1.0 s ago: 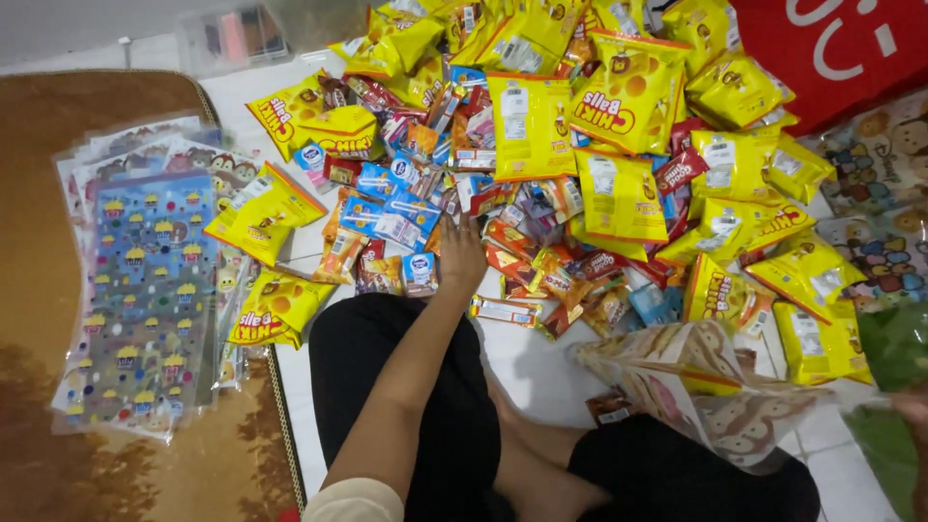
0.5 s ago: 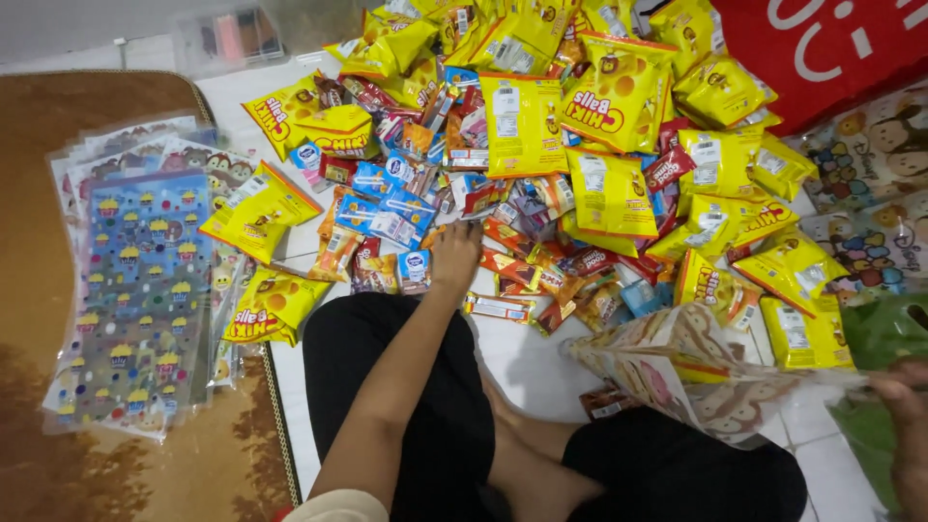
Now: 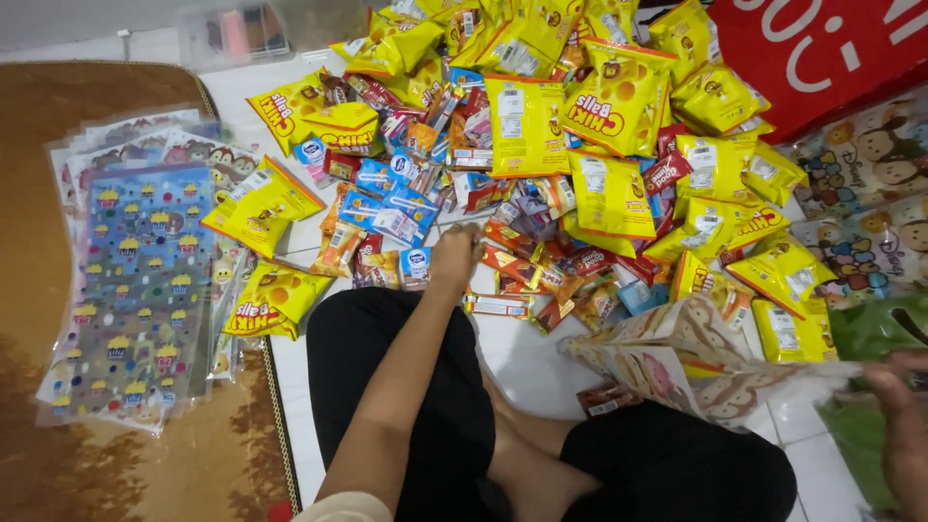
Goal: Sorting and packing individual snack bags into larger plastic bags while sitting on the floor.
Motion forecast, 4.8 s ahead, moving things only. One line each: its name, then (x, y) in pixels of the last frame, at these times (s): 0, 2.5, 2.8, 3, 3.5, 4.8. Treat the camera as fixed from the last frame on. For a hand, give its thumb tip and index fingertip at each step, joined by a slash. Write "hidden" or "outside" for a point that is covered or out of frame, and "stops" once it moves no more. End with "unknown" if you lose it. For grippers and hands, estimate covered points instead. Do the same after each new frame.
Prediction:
Disney Tsum Tsum plastic gift bag: (684, 362) hidden (689, 329) (683, 336) (694, 372) (825, 392)
yellow Chiki Balls snack bag: (274, 300) (289, 311) (239, 285) (317, 215) (755, 311) (839, 344)
left hand: (478, 245)/(481, 236) (299, 325)/(267, 305) (248, 288)/(234, 261) (293, 222)/(287, 182) (693, 313)/(692, 287) (749, 286)/(768, 294)

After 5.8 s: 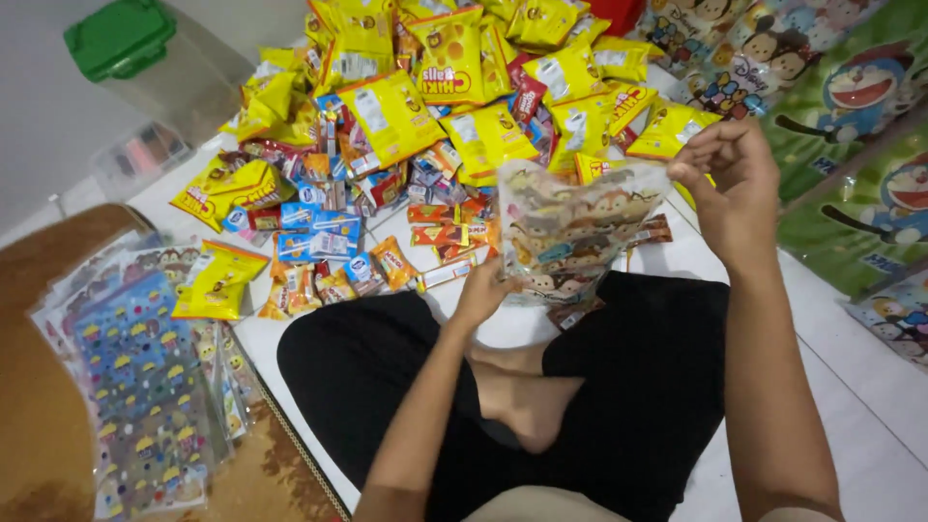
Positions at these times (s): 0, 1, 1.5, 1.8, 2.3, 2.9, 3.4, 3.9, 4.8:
Disney Tsum Tsum plastic gift bag: (576, 232) (552, 237) (581, 203) (558, 206) (560, 172) (566, 178) (550, 259) (569, 270) (545, 281)
yellow Chiki Balls snack bag: hidden hidden hidden hidden hidden hidden (544, 264) (559, 276) (379, 149)
left hand: (528, 276)/(522, 265) (500, 205)/(489, 197) (492, 187)/(492, 185) (514, 248)/(480, 163) (536, 248)/(525, 221) (540, 233)/(531, 213) (467, 245)/(492, 234) (513, 269)/(507, 282) (373, 228)/(291, 175)
right hand: (670, 160)/(698, 145) (655, 193)/(674, 178) (714, 153)/(752, 145) (665, 145)/(685, 142) (658, 75)/(679, 60) (658, 77)/(672, 67) (663, 246)/(686, 229) (650, 313)/(663, 298) (715, 351)/(697, 301)

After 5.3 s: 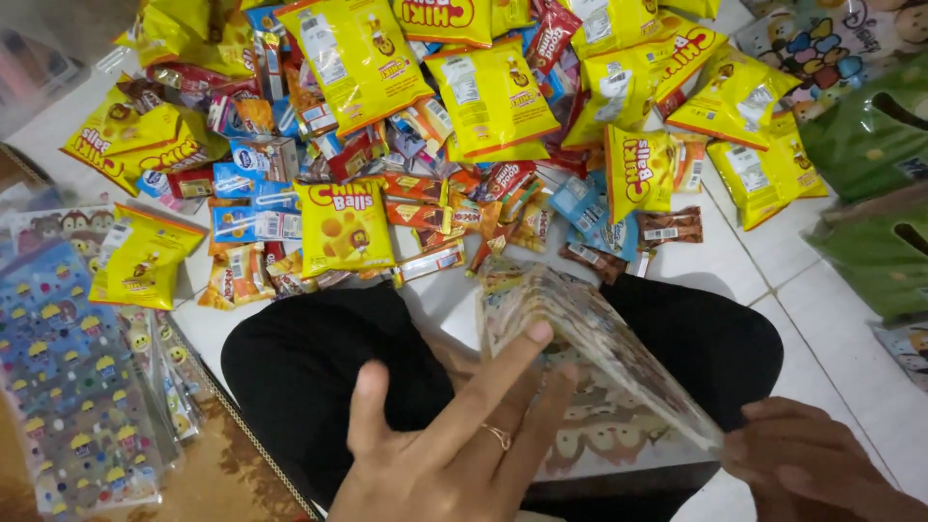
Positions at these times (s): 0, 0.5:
Disney Tsum Tsum plastic gift bag: (587, 377) (614, 315)
left hand: (536, 409)/(571, 372) (539, 447)/(546, 331)
right hand: (743, 510)/(781, 449) (761, 330)/(864, 332)

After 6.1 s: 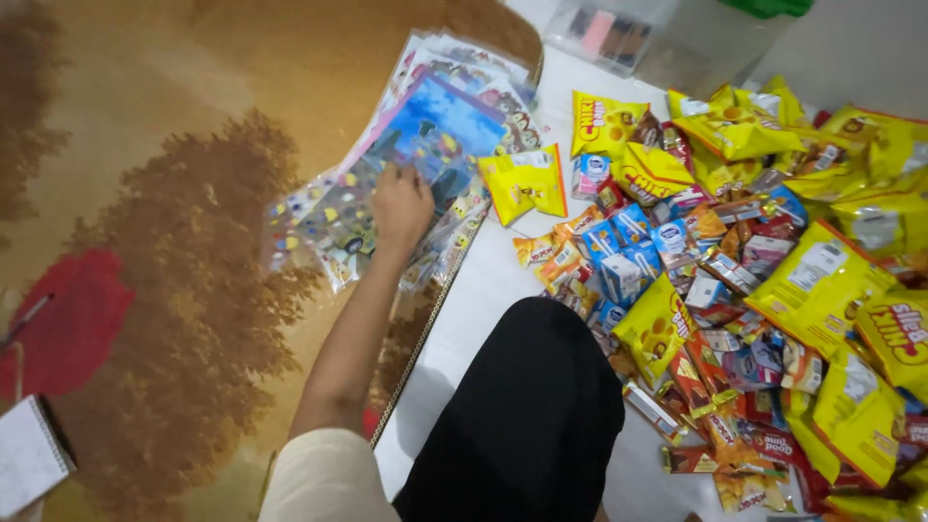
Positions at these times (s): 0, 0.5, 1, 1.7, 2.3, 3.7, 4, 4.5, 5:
clear cupcake-print plastic gift bag: (370, 188) (703, 318) (765, 514) outside (705, 499) (718, 466) (719, 464) (754, 473) (754, 492)
small blue milk carton: hidden hidden hidden hidden hidden hidden (859, 436) outside outside
left hand: (423, 184)/(417, 183) (626, 366)/(631, 365) (667, 501)/(694, 472) outside (635, 511)/outside (623, 468)/(682, 472) (621, 459)/(676, 468) (675, 492)/(714, 488) (687, 516)/(729, 505)

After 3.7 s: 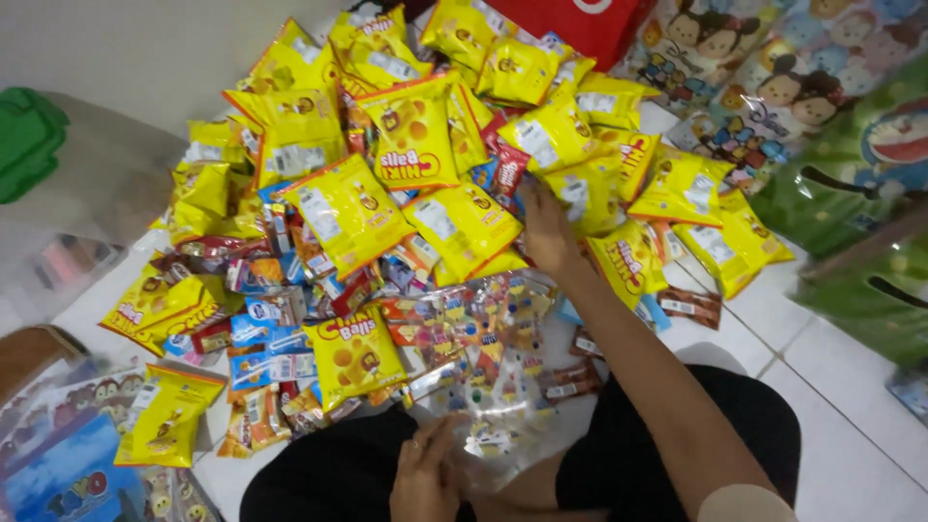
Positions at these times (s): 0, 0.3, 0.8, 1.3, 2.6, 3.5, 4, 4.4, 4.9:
clear cupcake-print plastic gift bag: (476, 370) (477, 366) (468, 366) (466, 394) (509, 481) outside (463, 302) (438, 289) (366, 324)
small blue milk carton: hidden (519, 205) (555, 297) (515, 435) (544, 467) outside (499, 392) (495, 381) (441, 378)
left hand: (438, 476)/(462, 416) (430, 472)/(463, 412) (457, 453)/(471, 407) (466, 469)/(472, 420) (435, 521)/(439, 518) (369, 480)/(373, 462) (422, 400)/(391, 372) (457, 384)/(450, 379) (447, 386)/(450, 382)
right hand: (533, 227)/(524, 182) (504, 218)/(523, 177) (553, 314)/(548, 292) (518, 457)/(511, 413) (609, 405)/(548, 378) (608, 403)/(546, 368) (532, 395)/(532, 343) (504, 403)/(513, 361) (459, 366)/(470, 355)

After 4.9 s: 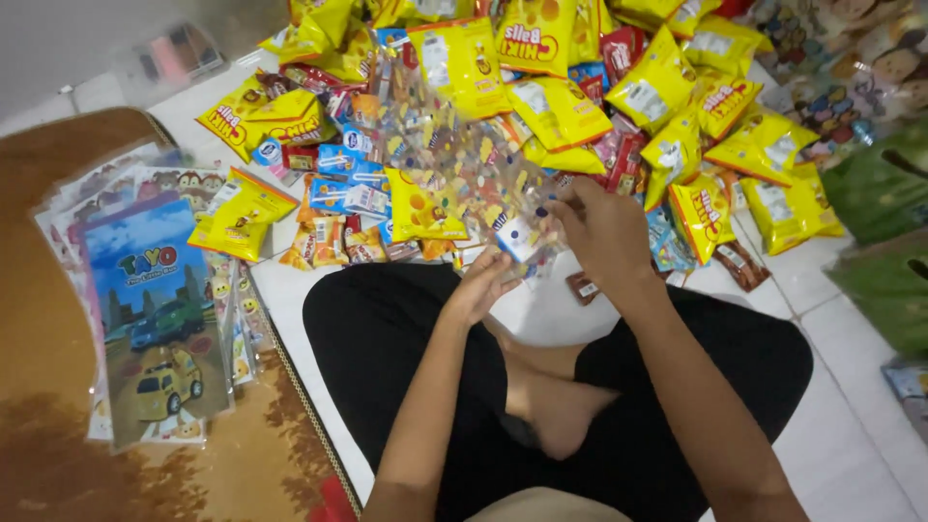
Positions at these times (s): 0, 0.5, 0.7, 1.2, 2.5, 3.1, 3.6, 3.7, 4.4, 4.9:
clear cupcake-print plastic gift bag: (464, 167) (522, 142) (564, 160) (562, 183) (567, 200) (559, 157) (504, 156) (490, 166) (555, 265) (571, 282)
small blue milk carton: (515, 235) (518, 233) (549, 247) (543, 280) (546, 285) (536, 252) (542, 266) (541, 268) (555, 301) hidden
left hand: (506, 255)/(507, 256) (510, 257)/(503, 224) (515, 256)/(508, 237) (519, 284)/(507, 266) (525, 276)/(512, 273) (514, 255)/(523, 259) (521, 264)/(522, 244) (534, 277)/(527, 254) (541, 303)/(520, 259) (503, 291)/(513, 270)
right hand: (552, 209)/(563, 204) (619, 213)/(627, 220) (617, 267)/(619, 260) (539, 294)/(561, 263) (586, 286)/(590, 278) (608, 250)/(618, 243) (622, 250)/(619, 241) (628, 264)/(621, 255) (599, 255)/(614, 229) (606, 260)/(621, 227)

